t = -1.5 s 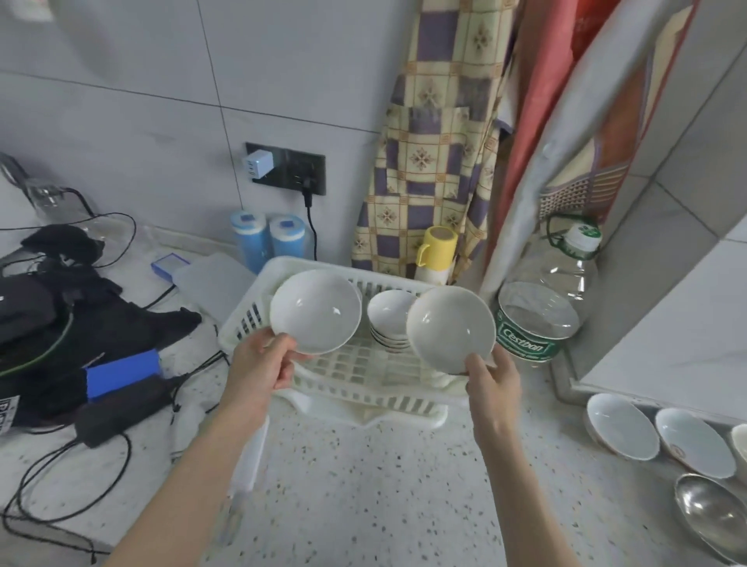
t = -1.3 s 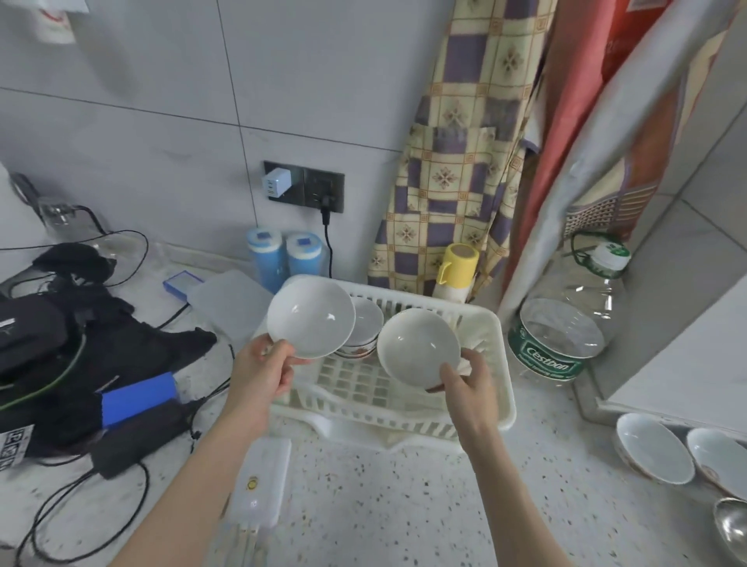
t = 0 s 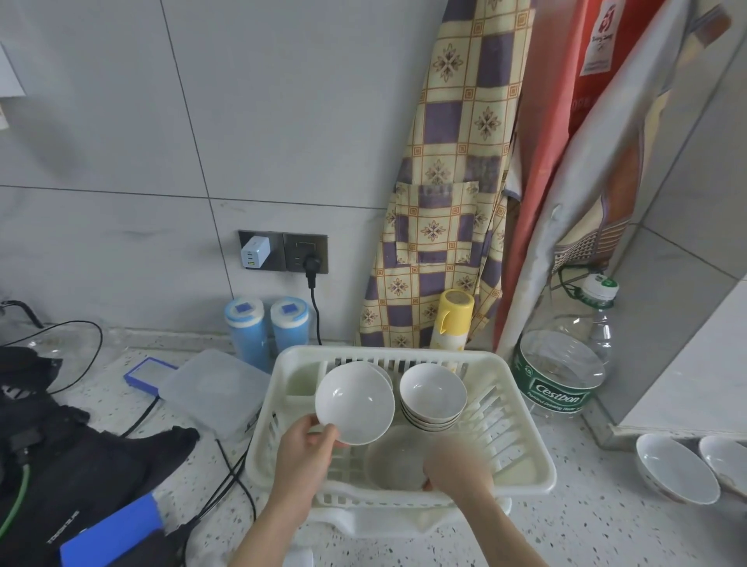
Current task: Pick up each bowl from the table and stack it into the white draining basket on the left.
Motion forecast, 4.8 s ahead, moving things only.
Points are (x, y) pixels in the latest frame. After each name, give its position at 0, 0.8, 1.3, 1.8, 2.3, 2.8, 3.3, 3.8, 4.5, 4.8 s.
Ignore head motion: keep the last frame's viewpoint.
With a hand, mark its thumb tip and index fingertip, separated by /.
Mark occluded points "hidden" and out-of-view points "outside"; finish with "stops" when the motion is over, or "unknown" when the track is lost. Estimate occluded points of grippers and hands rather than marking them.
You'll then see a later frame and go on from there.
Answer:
white ceramic bowl: (355, 403) (362, 412) (386, 435) (397, 449) stops
off-white ceramic bowl: (399, 458) (396, 460) (404, 479) hidden hidden hidden hidden hidden hidden hidden
left hand: (331, 429)/(336, 418) (335, 431)/(342, 424) (353, 442)/(359, 444) (364, 445)/(361, 455) (365, 458)/(359, 467) (366, 462)/(364, 456) (364, 462)/(357, 464) (364, 431)/(361, 432) (652, 550)/(660, 552) outside
right hand: (442, 465)/(436, 461) (433, 460)/(428, 432) (432, 421)/(421, 452) (436, 453)/(441, 474) (436, 459)/(433, 475) (441, 467)/(438, 469) (442, 462)/(439, 456) (439, 439)/(435, 436) (744, 545)/(726, 540) outside

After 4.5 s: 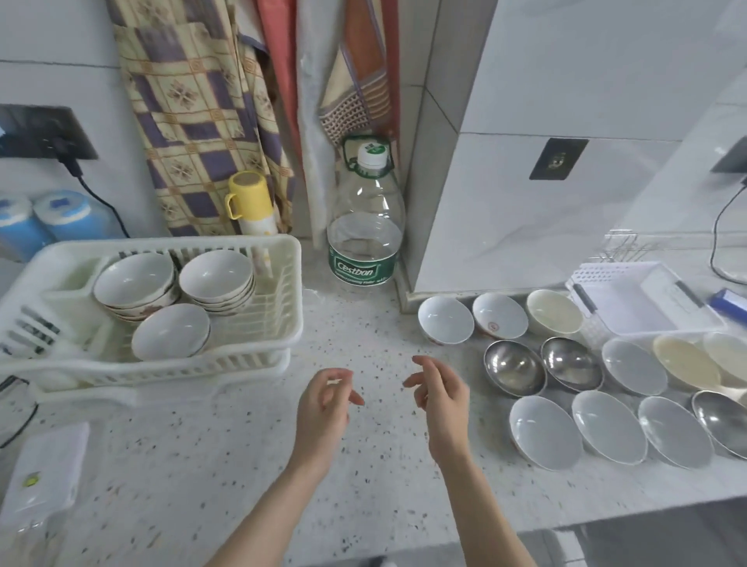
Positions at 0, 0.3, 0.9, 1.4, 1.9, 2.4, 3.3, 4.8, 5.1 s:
white ceramic bowl: (545, 433) (545, 433) (540, 436) (490, 402) (340, 311) (61, 283) (87, 284) (146, 309) (166, 322)
pale greenish-white bowl: (609, 427) (609, 427) (609, 427) (591, 422) (443, 336) (200, 295) (155, 327) (147, 347) hidden
left hand: (348, 376)/(354, 377) (485, 429)/(473, 429) (517, 450)/(515, 441) (465, 425)/(469, 409) (306, 349)/(316, 338) (33, 331)/(44, 315) (48, 309)/(61, 302) (97, 322)/(114, 321) (118, 329)/(133, 329)
right hand: (424, 363)/(410, 361) (556, 414)/(538, 414) (605, 451)/(595, 459) (585, 462)/(584, 462) (443, 379)/(448, 387) (228, 318)/(233, 289) (195, 320)/(178, 325) (170, 296)/(173, 315) (189, 326)/(171, 324)

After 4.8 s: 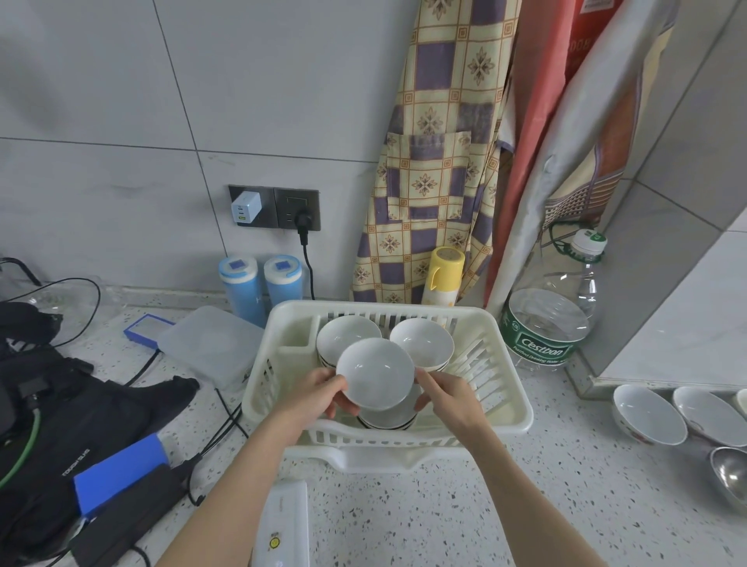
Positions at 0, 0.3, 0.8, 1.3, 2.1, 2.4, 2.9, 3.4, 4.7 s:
white ceramic bowl: (375, 373) (387, 386) (388, 388) (389, 393) stops
left hand: (345, 383)/(353, 382) (360, 391)/(363, 391) (363, 386)/(356, 385) (365, 384)/(360, 380) (353, 385)/(343, 407) (349, 383)/(346, 400) (344, 374)/(341, 376) (406, 370)/(419, 364) (638, 437)/(631, 431)
right hand: (418, 366)/(406, 382) (421, 396)/(405, 392) (423, 399)/(405, 390) (423, 399)/(416, 377) (419, 381)/(419, 404) (420, 387)/(413, 405) (431, 369)/(424, 402) (532, 391)/(516, 399) outside/(735, 442)

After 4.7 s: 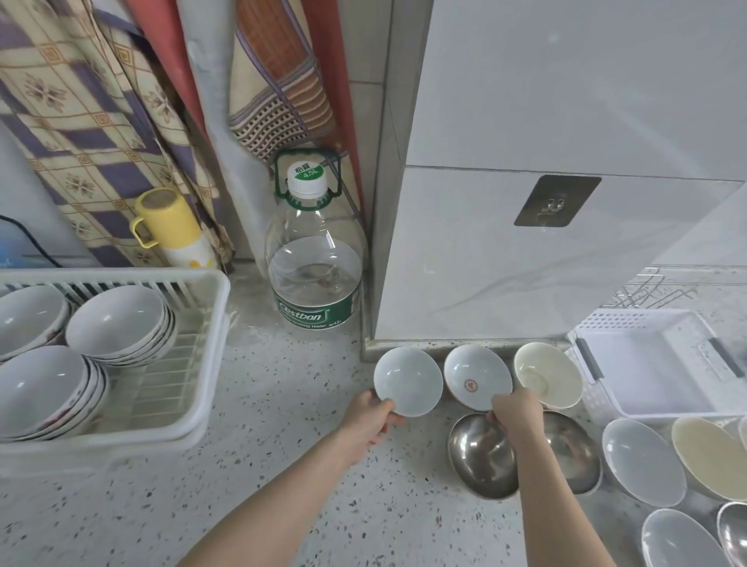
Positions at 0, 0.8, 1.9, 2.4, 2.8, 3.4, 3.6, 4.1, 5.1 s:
white ceramic bowl: (409, 381) (306, 395) outside outside outside outside outside outside outside
white bowl with red mark: (477, 376) (407, 387) (121, 394) (122, 398) (136, 394) (135, 398) (131, 399) (125, 401) (122, 400)
left hand: (388, 408)/(392, 399) (273, 426)/(286, 405) outside outside outside outside outside outside outside
right hand: (503, 408)/(494, 404) (441, 409)/(429, 427) (159, 382)/(155, 393) (163, 393)/(165, 388) (162, 388)/(185, 381) (173, 397)/(189, 388) (176, 400)/(181, 394) (136, 419)/(174, 396) (123, 407)/(176, 390)

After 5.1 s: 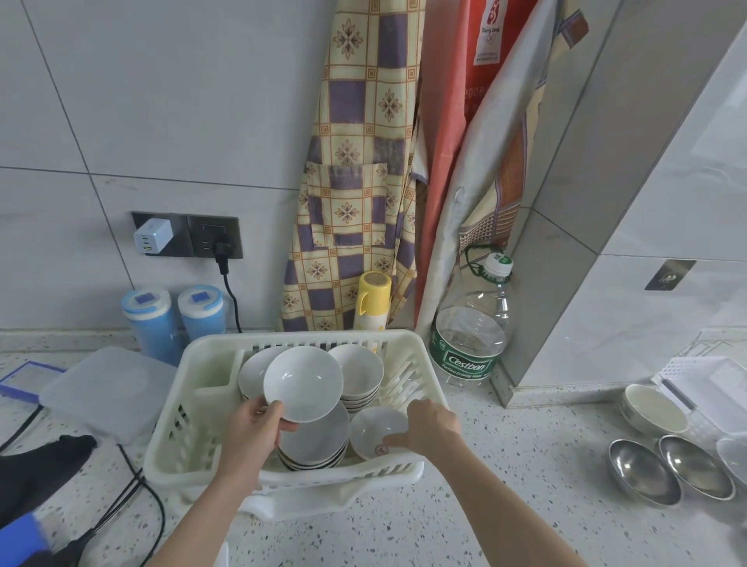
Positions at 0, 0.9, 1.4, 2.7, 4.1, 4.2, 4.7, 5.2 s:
white ceramic bowl: (303, 383) (393, 410) (390, 422) (380, 429) (379, 424) stops
left hand: (275, 407)/(287, 401) (373, 419)/(376, 430) (365, 437)/(367, 459) (366, 449)/(368, 455) (372, 449)/(372, 453) (375, 451)/(373, 454) (373, 455)/(377, 454) (367, 444)/(374, 444)
right hand: (383, 437)/(414, 423) (439, 391)/(436, 400) (431, 401)/(427, 398) (416, 433)/(406, 425) (415, 427)/(410, 415) (416, 426)/(410, 416) (421, 429)/(415, 424) (427, 421)/(417, 407)

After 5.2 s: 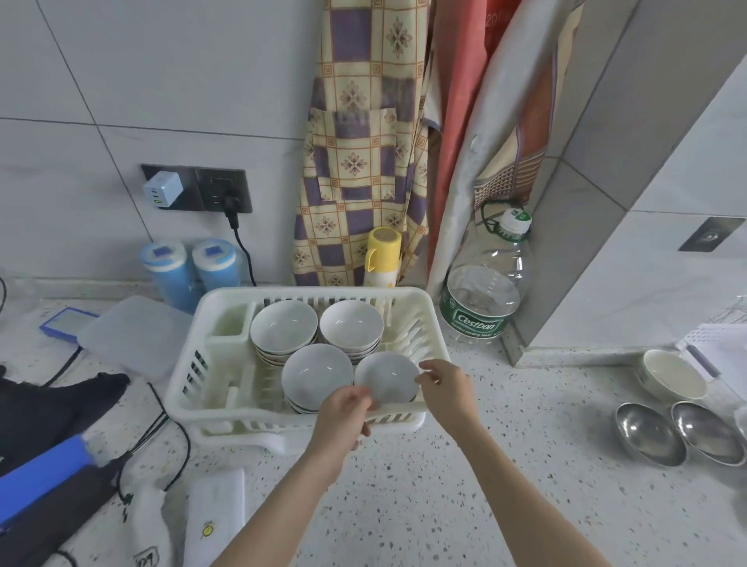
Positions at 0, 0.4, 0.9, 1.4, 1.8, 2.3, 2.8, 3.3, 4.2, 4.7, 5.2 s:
white ceramic bowl: hidden outside outside outside outside outside outside (727, 475) (488, 477) (416, 389) (342, 381)
pale bluish-white bowl: hidden outside outside outside outside outside outside outside (610, 418) (510, 346) (445, 344)
left hand: (366, 395)/(374, 395) (409, 397)/(417, 409) (592, 433)/(603, 444) (720, 514)/(723, 524) outside outside outside (734, 511)/(716, 488) (481, 526)/(477, 506) (406, 431)/(404, 416) (329, 417)/(332, 406)
right hand: (428, 376)/(419, 363) (469, 389)/(455, 375) (619, 402)/(605, 394) (745, 465)/(725, 452) outside outside outside outside (639, 453)/(634, 458) (540, 372)/(532, 378) (474, 365)/(462, 367)

